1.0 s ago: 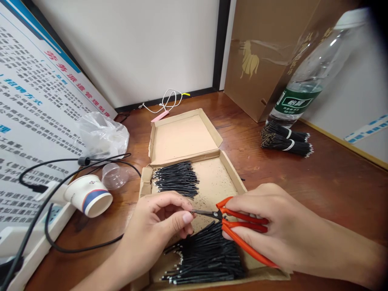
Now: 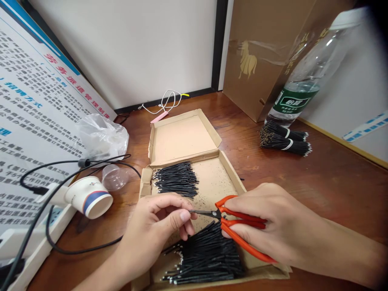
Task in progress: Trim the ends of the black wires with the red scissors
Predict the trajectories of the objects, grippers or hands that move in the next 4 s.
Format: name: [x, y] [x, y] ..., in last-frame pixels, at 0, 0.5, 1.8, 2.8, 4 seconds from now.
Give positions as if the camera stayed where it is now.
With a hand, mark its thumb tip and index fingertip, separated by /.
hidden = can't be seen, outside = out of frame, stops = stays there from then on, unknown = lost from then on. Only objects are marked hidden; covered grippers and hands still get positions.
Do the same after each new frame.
right hand: [230, 218]/[241, 235] [227, 219]/[241, 236] [228, 219]/[237, 231] [226, 215]/[240, 229] [226, 217]/[236, 228]

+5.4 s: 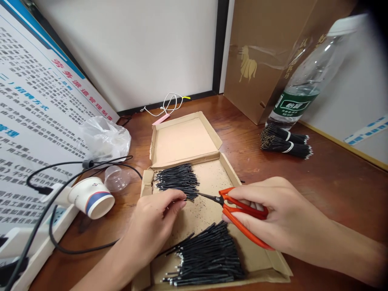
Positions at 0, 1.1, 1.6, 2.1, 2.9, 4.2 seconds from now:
red-handled scissors: [231, 208] [231, 206] [231, 208] [230, 208] [230, 208] [230, 216]
short black wire: hidden [190, 236] [193, 224] [186, 213] [181, 213] [184, 210]
left hand: [181, 201]/[187, 202] [189, 250]/[190, 249] [187, 226]/[188, 234] [190, 212]/[194, 224] [185, 209]/[187, 224] [189, 209]/[193, 217]
right hand: [229, 207]/[226, 210] [230, 203]/[226, 205] [227, 207]/[229, 212] [228, 207]/[230, 213] [228, 207]/[228, 211] [228, 213]/[239, 225]

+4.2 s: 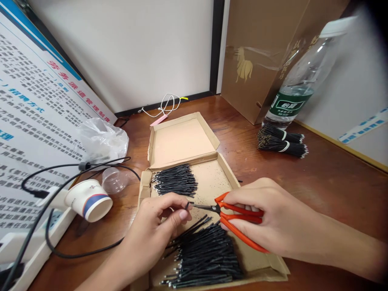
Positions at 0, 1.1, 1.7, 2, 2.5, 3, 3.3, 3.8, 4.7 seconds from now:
red-handled scissors: [228, 217] [225, 220] [226, 220] [226, 221] [227, 221] [227, 215] [228, 207] [227, 201] [229, 201]
left hand: [187, 210]/[191, 218] [191, 210]/[195, 220] [191, 208]/[195, 223] [191, 209]/[195, 230] [192, 210]/[195, 231] [188, 210]/[194, 224] [180, 205]/[185, 210] [179, 203]/[186, 213] [189, 222]/[192, 233]
right hand: [225, 214]/[237, 225] [225, 218]/[234, 228] [224, 219]/[233, 230] [225, 217]/[239, 231] [225, 218]/[235, 230] [225, 212]/[232, 222] [225, 205]/[226, 211] [219, 202]/[224, 207] [220, 203]/[227, 207]

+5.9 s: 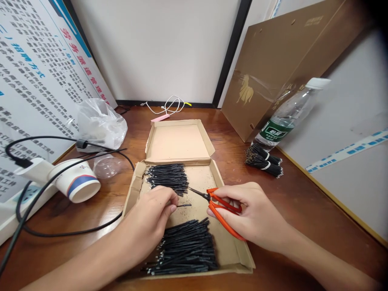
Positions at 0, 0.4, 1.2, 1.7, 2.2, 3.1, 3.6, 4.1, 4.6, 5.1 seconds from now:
red-handled scissors: [217, 205] [218, 206] [215, 218] [216, 223] stops
left hand: [172, 204]/[177, 211] [176, 206]/[190, 203] [185, 208]/[186, 213] [188, 215]/[181, 216] [188, 212]/[179, 213] [189, 213]/[185, 218] [190, 213]/[190, 220] [189, 211]/[191, 219] [188, 211]/[191, 219] [190, 214]/[193, 222]
right hand: [211, 205]/[210, 207] [211, 207]/[212, 209] [211, 217]/[216, 223] [213, 223]/[227, 237] [215, 217]/[215, 226] [219, 217]/[225, 231] [219, 216]/[236, 236] [219, 218]/[231, 235] [220, 217]/[240, 236] [220, 220]/[237, 236]

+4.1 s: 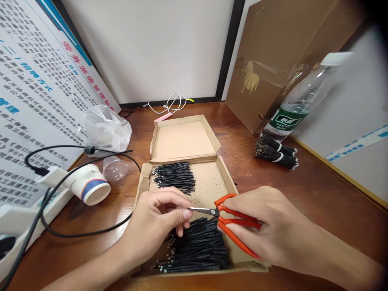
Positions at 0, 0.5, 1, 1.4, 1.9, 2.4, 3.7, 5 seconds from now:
right hand: [228, 216]/[241, 233] [229, 215]/[251, 234] [229, 217]/[247, 234] [229, 215]/[251, 234] [227, 213]/[240, 230] [230, 215]/[251, 233] [229, 216]/[251, 235] [226, 215]/[247, 234]

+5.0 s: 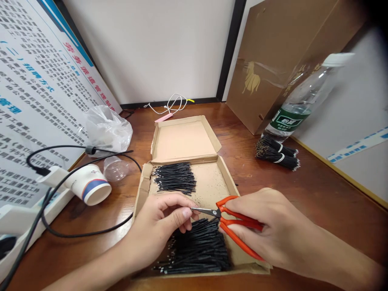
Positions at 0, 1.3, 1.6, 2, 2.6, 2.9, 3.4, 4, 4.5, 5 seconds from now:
red-handled scissors: [227, 221] [228, 223] [227, 223] [228, 223] [228, 221] [227, 223] [228, 221] [227, 222] [226, 223] [229, 205]
short black wire: [185, 209] [186, 210] [185, 210] [186, 210] [186, 209] [185, 210] [185, 209] [186, 210] [185, 209] [176, 200]
left hand: [197, 208]/[201, 220] [198, 210]/[199, 218] [199, 211]/[199, 218] [200, 211]/[199, 217] [198, 209]/[196, 216] [200, 211]/[196, 216] [200, 211]/[195, 215] [201, 212]/[194, 216] [199, 211]/[193, 216] [178, 197]/[183, 205]
right hand: [227, 217]/[248, 236] [228, 221]/[233, 233] [227, 219]/[236, 235] [226, 222]/[231, 231] [225, 222]/[233, 231] [224, 223]/[230, 228] [225, 222]/[231, 229] [225, 222]/[230, 229] [225, 220]/[231, 230] [227, 204]/[234, 215]

